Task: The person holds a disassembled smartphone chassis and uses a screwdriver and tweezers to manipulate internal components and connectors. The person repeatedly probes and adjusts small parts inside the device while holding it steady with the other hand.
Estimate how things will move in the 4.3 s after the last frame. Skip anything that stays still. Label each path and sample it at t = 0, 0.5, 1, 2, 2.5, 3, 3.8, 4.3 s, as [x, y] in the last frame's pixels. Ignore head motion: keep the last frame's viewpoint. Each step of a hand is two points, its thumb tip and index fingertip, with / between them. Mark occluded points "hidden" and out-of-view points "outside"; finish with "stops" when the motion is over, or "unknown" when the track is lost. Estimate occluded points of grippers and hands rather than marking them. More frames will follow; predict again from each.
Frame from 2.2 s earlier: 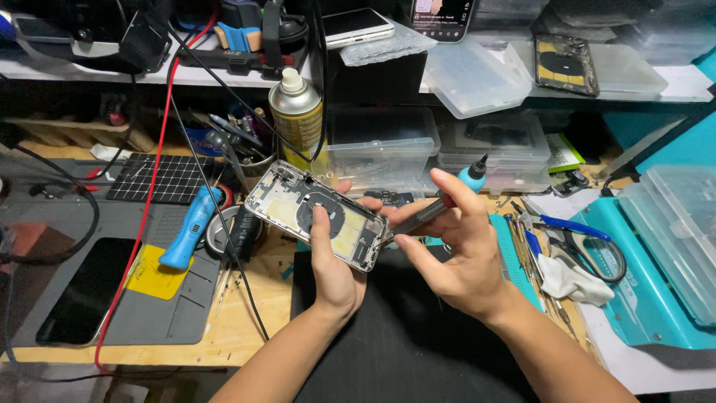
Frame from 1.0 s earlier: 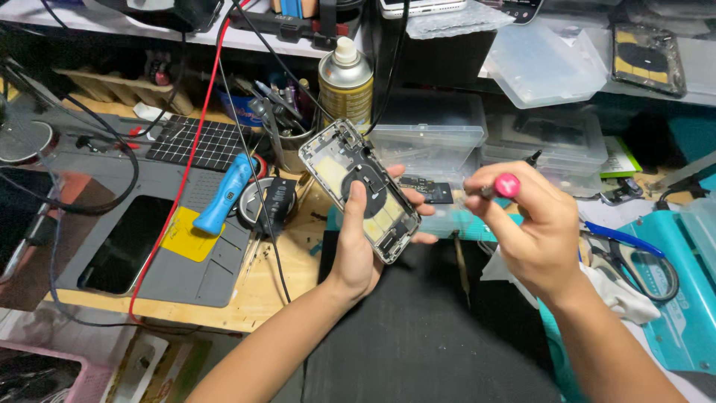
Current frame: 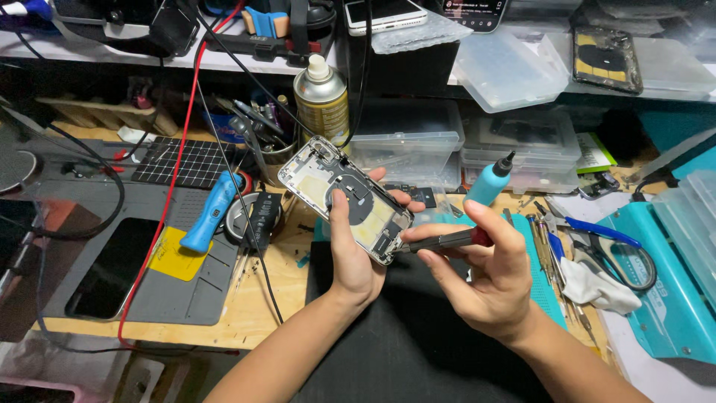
open smartphone chassis: [346, 199] [337, 203] [334, 202] [326, 204] stops
gray screwdriver with red cap: [444, 241] [454, 236] [450, 236] [438, 223] [434, 214] stops
left hand: [330, 191]/[382, 170] [334, 198]/[373, 174] [333, 199]/[367, 172] [332, 198]/[360, 174] stops
right hand: [425, 259]/[469, 207] [430, 252]/[479, 202] [425, 254]/[470, 203] [420, 242]/[452, 188] [417, 228]/[447, 170] [409, 237]/[444, 165] [415, 231]/[444, 165] [410, 230]/[443, 164]

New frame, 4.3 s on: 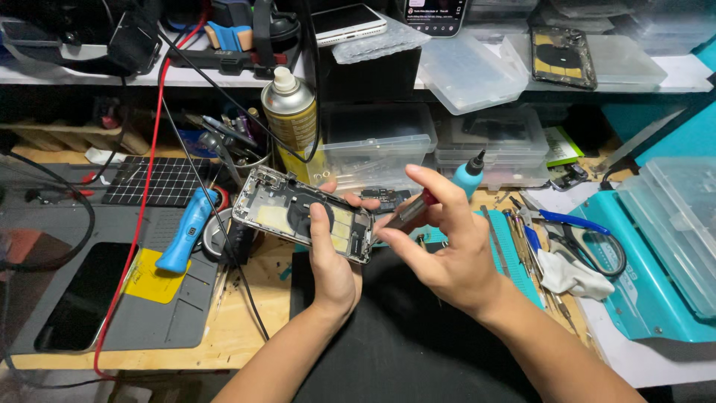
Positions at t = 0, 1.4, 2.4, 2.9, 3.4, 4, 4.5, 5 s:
open smartphone chassis: [303, 215] [298, 217] [296, 218] [282, 221] [257, 223] [310, 203] stops
gray screwdriver with red cap: [407, 213] [401, 221] [394, 218] [380, 207] [421, 167] [430, 174] [422, 246] [409, 252]
left hand: [311, 208]/[335, 182] [305, 210]/[328, 183] [299, 209]/[328, 181] [282, 213]/[312, 185] [265, 215]/[290, 186] [318, 198]/[347, 168] [307, 191]/[353, 168] [306, 194]/[349, 171]
right hand: [388, 234]/[414, 167] [383, 248]/[407, 176] [378, 251]/[416, 174] [359, 243]/[400, 155] [404, 187]/[406, 173] [420, 187]/[420, 177] [403, 263]/[440, 202] [397, 265]/[421, 217]

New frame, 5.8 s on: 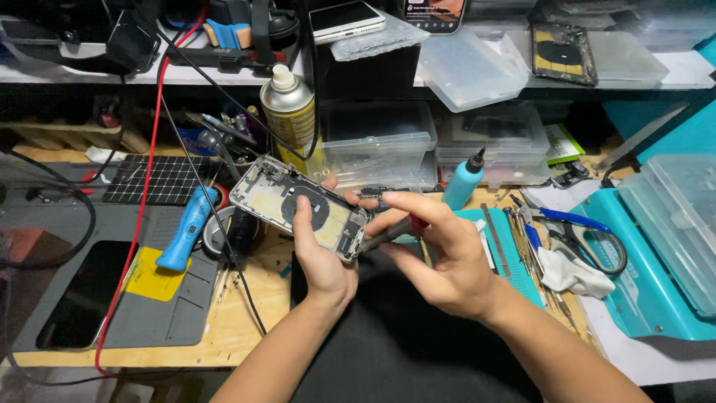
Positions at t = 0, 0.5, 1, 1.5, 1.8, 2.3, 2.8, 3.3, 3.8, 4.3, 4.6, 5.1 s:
open smartphone chassis: [300, 208] [299, 209] [300, 211] [301, 212] [298, 213] [296, 213] [293, 210] [291, 206] [273, 208] [271, 213] [285, 213] [298, 208]
gray screwdriver with red cap: [390, 233] [394, 223] [395, 210] [393, 209] [384, 218] [384, 217] [385, 218] [385, 213] [396, 197] [410, 168] [425, 165] [419, 167]
left hand: [297, 200]/[333, 178] [298, 200]/[333, 176] [298, 201]/[333, 180] [299, 201]/[332, 181] [299, 202]/[330, 181] [296, 202]/[329, 179] [296, 200]/[326, 177] [297, 196]/[321, 171] [280, 206]/[305, 173] [249, 215]/[311, 179] [257, 211]/[322, 180] [272, 205]/[342, 180]
right hand: [383, 254]/[383, 195] [387, 246]/[394, 176] [381, 234]/[407, 165] [376, 237]/[405, 163] [376, 248]/[394, 174] [369, 244]/[391, 169] [369, 249]/[396, 169] [368, 248]/[403, 165] [378, 228]/[431, 142] [400, 180]/[403, 174] [412, 179]/[415, 169] [409, 180]/[411, 176]

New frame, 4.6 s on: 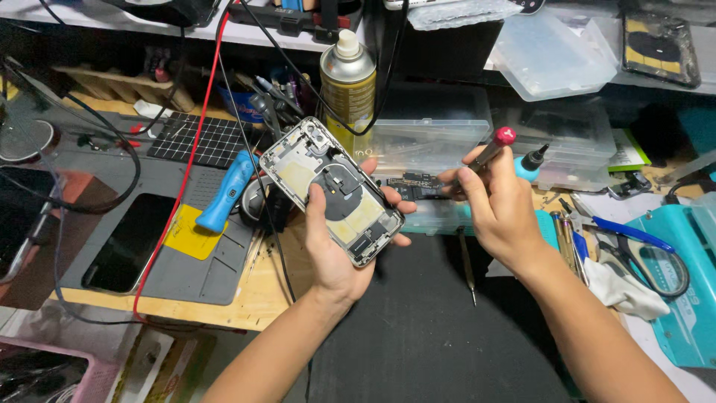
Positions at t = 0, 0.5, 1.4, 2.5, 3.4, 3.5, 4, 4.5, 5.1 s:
open smartphone chassis: [332, 191] [348, 188] [351, 187] [353, 198] [349, 198] stops
gray screwdriver with red cap: [483, 158] [474, 160] [479, 157] [478, 202] [468, 185] [464, 188] [464, 186] [457, 186] [461, 180]
left hand: [307, 186]/[372, 161] [323, 181]/[395, 164] [327, 182]/[397, 162] [345, 188]/[390, 167] [346, 193]/[385, 167] [345, 193]/[384, 168] [358, 198]/[388, 170] [355, 196]/[383, 169] [354, 196]/[382, 168]
right hand: [467, 171]/[471, 162] [462, 172]/[463, 169] [464, 170]/[468, 166] [458, 216]/[510, 162] [452, 198]/[493, 138] [450, 209]/[475, 143] [447, 208]/[473, 137] [438, 210]/[467, 137] [442, 197]/[480, 130]

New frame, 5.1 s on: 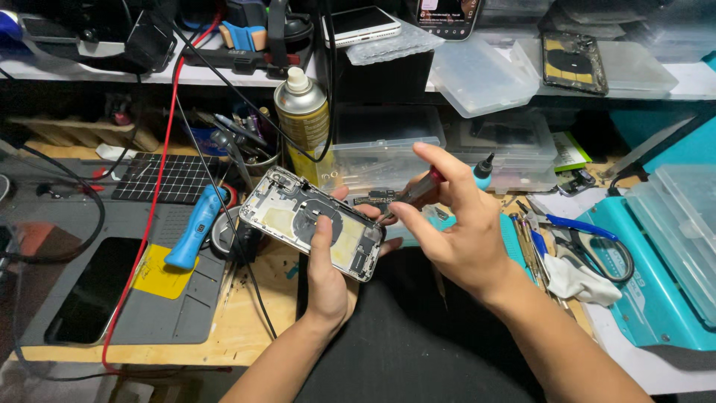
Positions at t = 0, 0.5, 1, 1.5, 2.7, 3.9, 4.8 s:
gray screwdriver with red cap: [413, 193] [415, 192] [413, 192] [412, 195] [415, 189] [427, 168] [426, 218]
left hand: [317, 217]/[344, 188] [316, 216]/[343, 187] [314, 217]/[341, 188] [316, 216]/[341, 186] [315, 216]/[338, 185] [299, 217]/[347, 187] [339, 215]/[345, 181]
right hand: [398, 210]/[422, 146] [400, 207]/[422, 146] [398, 211]/[418, 145] [399, 218]/[416, 151] [392, 218]/[429, 144] [416, 183]/[422, 179] [410, 233]/[455, 164]

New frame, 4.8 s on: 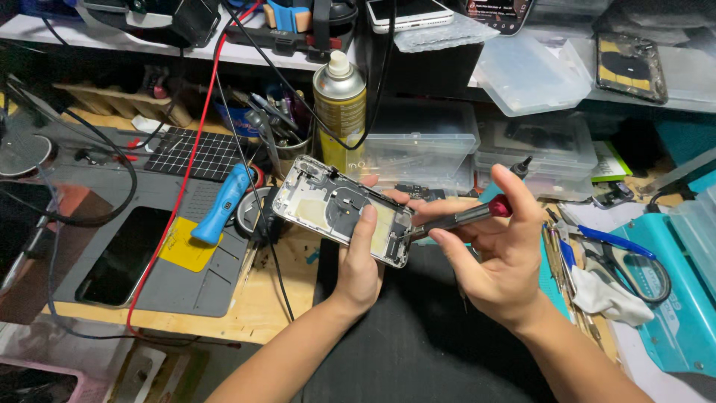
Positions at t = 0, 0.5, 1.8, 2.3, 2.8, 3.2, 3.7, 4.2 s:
gray screwdriver with red cap: [459, 218] [458, 222] [444, 202] [447, 201] [446, 201] [437, 208] [439, 205] [433, 197]
left hand: [367, 207]/[374, 174] [373, 214]/[374, 176] [370, 214]/[364, 181] stops
right hand: [439, 233]/[497, 166] [437, 238]/[486, 181] [426, 219]/[449, 159] [426, 218]/[459, 156] [424, 221]/[459, 154] [416, 237]/[448, 165] [415, 230]/[452, 159] [412, 224]/[456, 152]

